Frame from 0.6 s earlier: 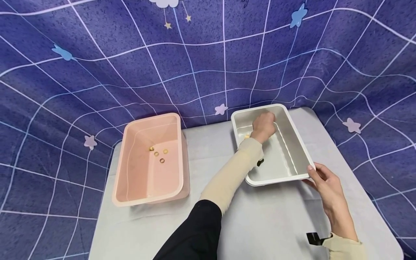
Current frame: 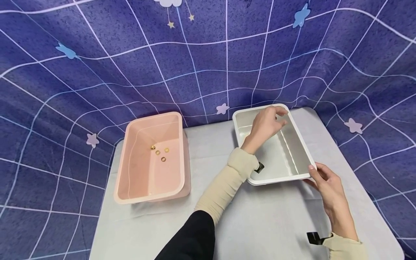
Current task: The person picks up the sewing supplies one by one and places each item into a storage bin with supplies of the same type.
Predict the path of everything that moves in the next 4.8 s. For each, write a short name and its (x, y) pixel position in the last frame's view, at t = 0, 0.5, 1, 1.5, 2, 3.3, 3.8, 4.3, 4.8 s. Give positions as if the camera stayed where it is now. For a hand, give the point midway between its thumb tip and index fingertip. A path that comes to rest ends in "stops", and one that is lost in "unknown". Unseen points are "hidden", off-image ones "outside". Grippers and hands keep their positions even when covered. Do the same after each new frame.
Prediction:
light blue thread spool: hidden hidden (226, 201) (226, 201) (226, 201) (224, 187) (227, 157) (253, 134) (263, 125)
left hand: (283, 117) (280, 129) (257, 145) (237, 161) (229, 183) (223, 186) (227, 155) (251, 132) (262, 124)

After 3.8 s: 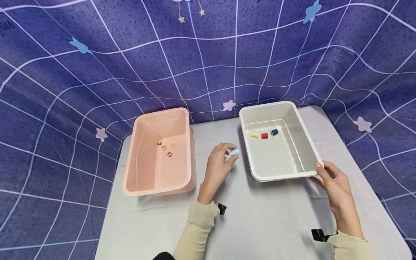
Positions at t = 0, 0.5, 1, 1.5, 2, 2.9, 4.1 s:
light blue thread spool: (234, 152) (260, 130) (270, 122) (277, 125) hidden hidden (274, 143)
left hand: (233, 151) (258, 129) (269, 121) (275, 126) (274, 141) (273, 138) (275, 123)

